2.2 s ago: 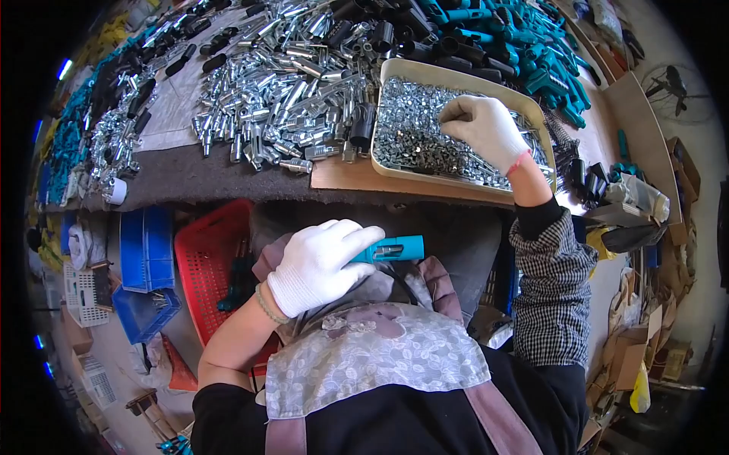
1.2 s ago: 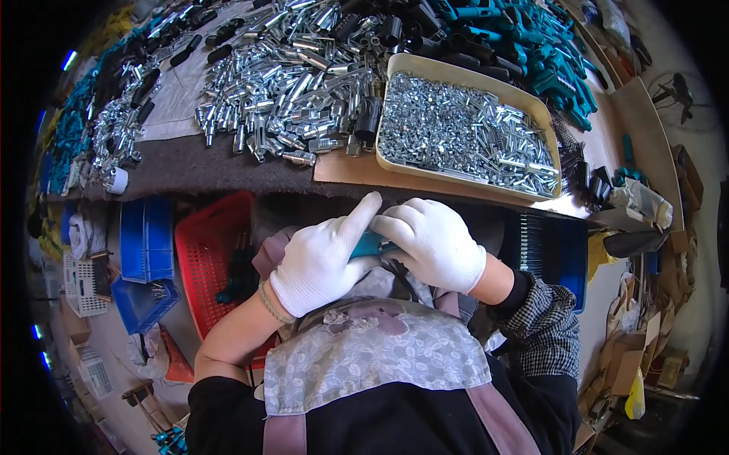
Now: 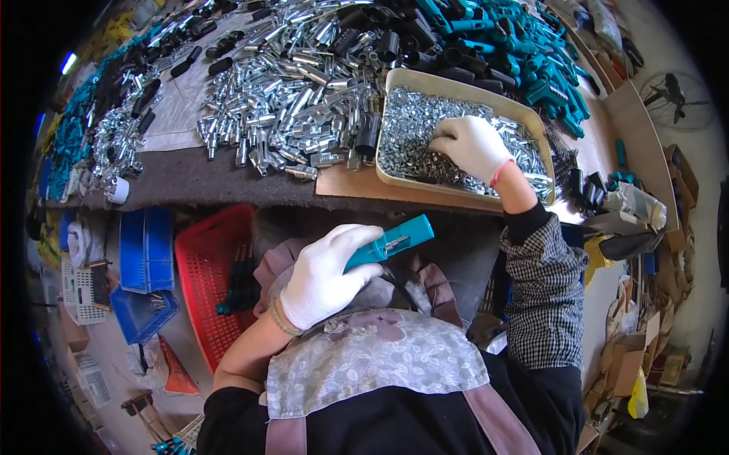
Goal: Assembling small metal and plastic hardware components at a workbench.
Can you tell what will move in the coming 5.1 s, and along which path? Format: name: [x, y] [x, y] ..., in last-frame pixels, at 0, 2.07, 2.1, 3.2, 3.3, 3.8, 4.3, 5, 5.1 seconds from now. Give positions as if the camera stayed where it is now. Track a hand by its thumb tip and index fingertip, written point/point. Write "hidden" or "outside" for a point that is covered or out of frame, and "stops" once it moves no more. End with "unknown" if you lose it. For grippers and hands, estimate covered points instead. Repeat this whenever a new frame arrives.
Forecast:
teal tube body with metal tip: [390, 243] [435, 232] [435, 230] [428, 229] [427, 228] [413, 234] [425, 242] stops
left hand: [374, 271]/[377, 232] [425, 241]/[431, 221] [425, 240]/[432, 221] [419, 240]/[427, 220] [416, 241]/[423, 219] [394, 240]/[414, 221] [408, 247]/[425, 229] [415, 249]/[419, 229] [414, 252]/[418, 229]
right hand: [433, 144]/[436, 143] [437, 223]/[432, 209] [439, 222]/[433, 208] [427, 220]/[424, 205] [427, 219]/[424, 204] [483, 195]/[483, 181] [570, 173]/[580, 164] [496, 177]/[488, 152] [488, 183]/[479, 156]

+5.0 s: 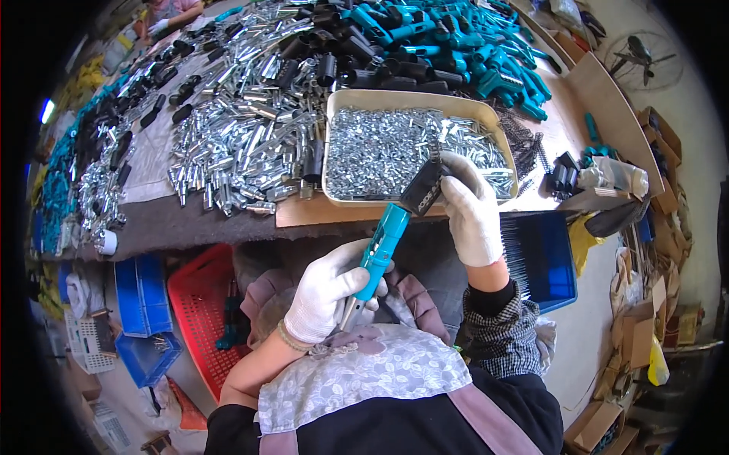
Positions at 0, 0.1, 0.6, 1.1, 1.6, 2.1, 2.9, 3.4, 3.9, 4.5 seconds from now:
teal tube body with metal tip: [379, 255] [380, 260] [351, 268] [302, 250] [286, 264] [288, 264] [301, 264] [333, 268] [326, 263] [328, 264]
black plastic sleeve with white lettering: [423, 188] [415, 193] [373, 230] [312, 229] [293, 241] [294, 242] [309, 247] [355, 254] [349, 251] [350, 251]
dark coil spring: hidden hidden hidden hidden hidden hidden hidden [390, 242] [386, 225] [386, 231]
left hand: [367, 267]/[377, 246] [366, 271]/[376, 246] [359, 261]/[365, 231] [315, 245]/[313, 217] [289, 261]/[296, 245] [293, 264]/[296, 245] [310, 268]/[312, 238] [359, 283]/[349, 240] [357, 283]/[344, 230] [348, 281]/[343, 232]
right hand: [443, 181]/[434, 157] [435, 189]/[425, 163] [387, 235]/[379, 198] [449, 185]/[437, 171] [533, 166]/[535, 161] [525, 153]/[529, 157] [513, 197]/[525, 200] [404, 248]/[397, 235] [420, 146]/[407, 123] [503, 86]/[516, 66]

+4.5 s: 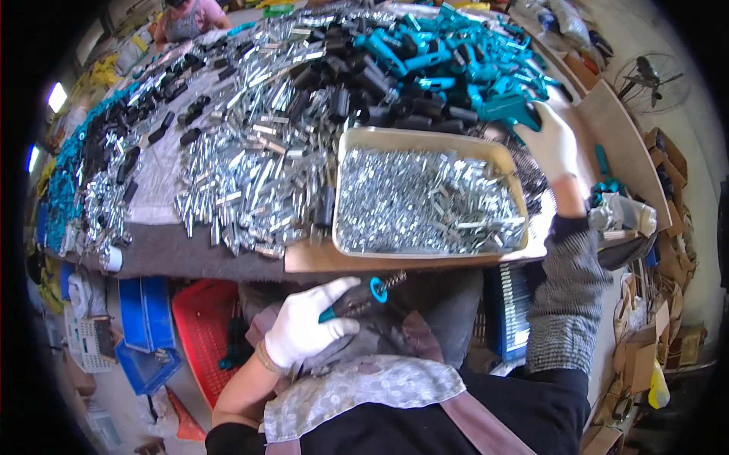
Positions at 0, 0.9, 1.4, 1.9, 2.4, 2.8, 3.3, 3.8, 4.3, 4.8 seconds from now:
teal tube body with metal tip: [336, 311] [301, 339] [312, 355] [313, 353] [301, 323] [326, 367] [331, 348] [347, 331] hidden hidden
black plastic sleeve with white lettering: [358, 299] [323, 328] [338, 353] [337, 351] [316, 312] [344, 366] [344, 344] [360, 328] hidden hidden
dark coil spring: [394, 280] [355, 314] hidden hidden hidden hidden hidden hidden hidden hidden
teal pistol-grip handle: [509, 111] [409, 283] [400, 335] [386, 343] [361, 285] [387, 366] [364, 339] [391, 327] hidden hidden
left hand: [355, 328]/[351, 280] [322, 353]/[316, 313] [331, 371]/[338, 337] [324, 374]/[340, 340] [325, 341]/[314, 322] [330, 365]/[330, 352] [341, 353]/[339, 334] [339, 334]/[337, 329] [352, 281]/[354, 274] [361, 254]/[363, 248]
right hand: [518, 125]/[531, 103] [413, 317]/[415, 275] [397, 359]/[377, 318] [390, 347]/[367, 333] [426, 318]/[405, 280] [384, 335]/[368, 313] [372, 337]/[357, 328] [389, 279]/[392, 274] [387, 266]/[389, 256] [402, 245]/[401, 239]

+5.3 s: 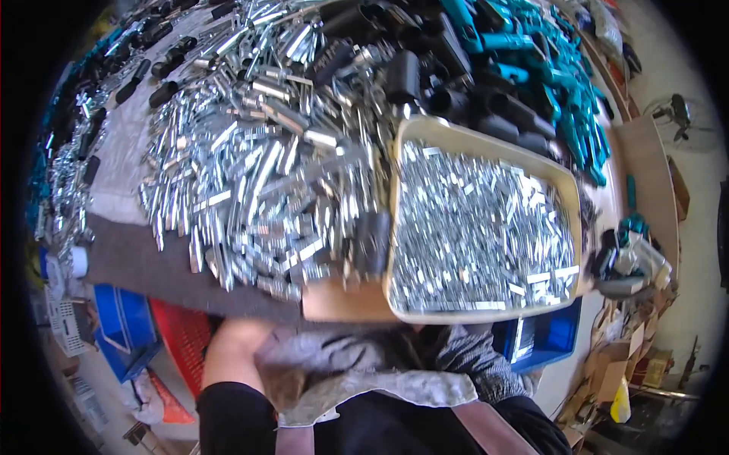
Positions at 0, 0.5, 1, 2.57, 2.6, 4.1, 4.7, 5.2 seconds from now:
teal tube body with metal tip: hidden [476, 332] [483, 344] [486, 348] [466, 351] [388, 367] [389, 363] [394, 368]
black plastic sleeve with white lettering: hidden [451, 346] [456, 356] [461, 369] [448, 375] hidden hidden hidden
teal pistol-grip handle: hidden [416, 369] [419, 377] [442, 395] [436, 398] [464, 362] [483, 360] [475, 362]
silver threaded fitting: hidden hidden hidden [198, 254] [200, 254] [315, 368] [322, 349] [331, 372]
thin coil spring: hidden [390, 352] [399, 366] hidden hidden hidden hidden hidden
left hand: [349, 261]/[350, 247] [377, 389]/[381, 362] [389, 397]/[396, 378] [217, 263]/[207, 239] [211, 265]/[200, 240] [318, 377]/[334, 361] [328, 361]/[325, 352] [335, 388]/[350, 379]
right hand: [412, 247]/[402, 237] [443, 341]/[449, 333] [426, 360]/[440, 344] [471, 375]/[458, 309] [454, 378]/[437, 317] [372, 381]/[364, 348] [372, 371]/[373, 347] [374, 379]/[370, 351]

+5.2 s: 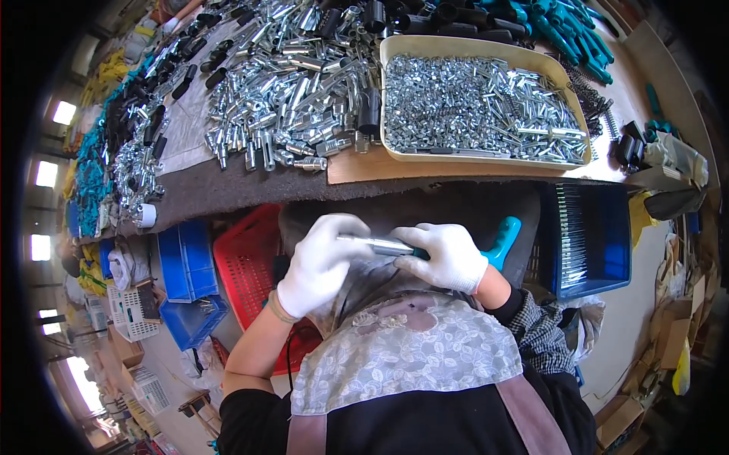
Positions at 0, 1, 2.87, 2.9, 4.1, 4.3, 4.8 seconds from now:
teal tube body with metal tip: [419, 253] [423, 251] hidden hidden hidden hidden [224, 239]
teal pistol-grip handle: [502, 245] [500, 243] [420, 238] [419, 238] hidden hidden [212, 277]
left hand: [356, 259]/[368, 245] [369, 258]/[373, 237] [412, 254]/[408, 231] [412, 256]/[409, 234] [410, 241]/[405, 240] [410, 239]/[404, 229] [230, 288]/[225, 285]
right hand: [399, 263]/[395, 236] [401, 261]/[399, 234] [389, 187]/[384, 178] [390, 187]/[384, 177] [395, 228]/[400, 215] [406, 216]/[406, 208] [428, 215]/[423, 213]

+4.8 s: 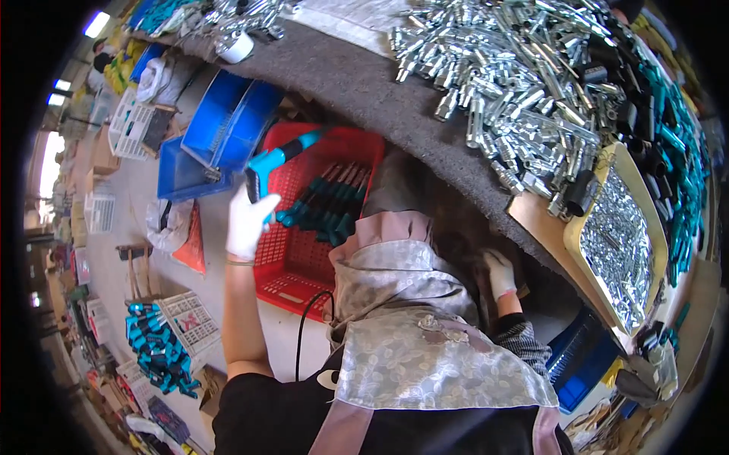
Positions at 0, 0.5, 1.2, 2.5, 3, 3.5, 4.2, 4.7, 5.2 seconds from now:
teal tube body with metal tip: [305, 141] [287, 192] hidden hidden hidden hidden hidden hidden hidden
black plastic sleeve with white lettering: [292, 149] [283, 201] hidden hidden hidden hidden hidden hidden hidden
teal pistol-grip handle: [262, 171] [274, 214] hidden hidden hidden hidden hidden hidden hidden
silver metal tube: hidden hidden hidden [517, 292] [530, 291] [529, 253] [530, 282] [495, 318] [502, 313]
slotted silver metal rod: hidden hidden hidden [509, 274] [535, 315] [535, 295] [541, 310] [510, 324] [516, 319]
left hand: [275, 197]/[269, 188] [259, 199]/[261, 202] [546, 125]/[547, 115] [516, 289]/[536, 258] [535, 312]/[543, 279] [531, 249]/[538, 194] [534, 282]/[536, 246] [494, 330]/[509, 318] [500, 325]/[512, 310]
right hand: [485, 255]/[481, 249] [471, 265]/[470, 259] [564, 107]/[569, 105] [528, 292]/[517, 286] [554, 283]/[516, 286] [598, 254]/[612, 247] [535, 316]/[535, 297] [521, 326]/[525, 302] [554, 352]/[557, 345]

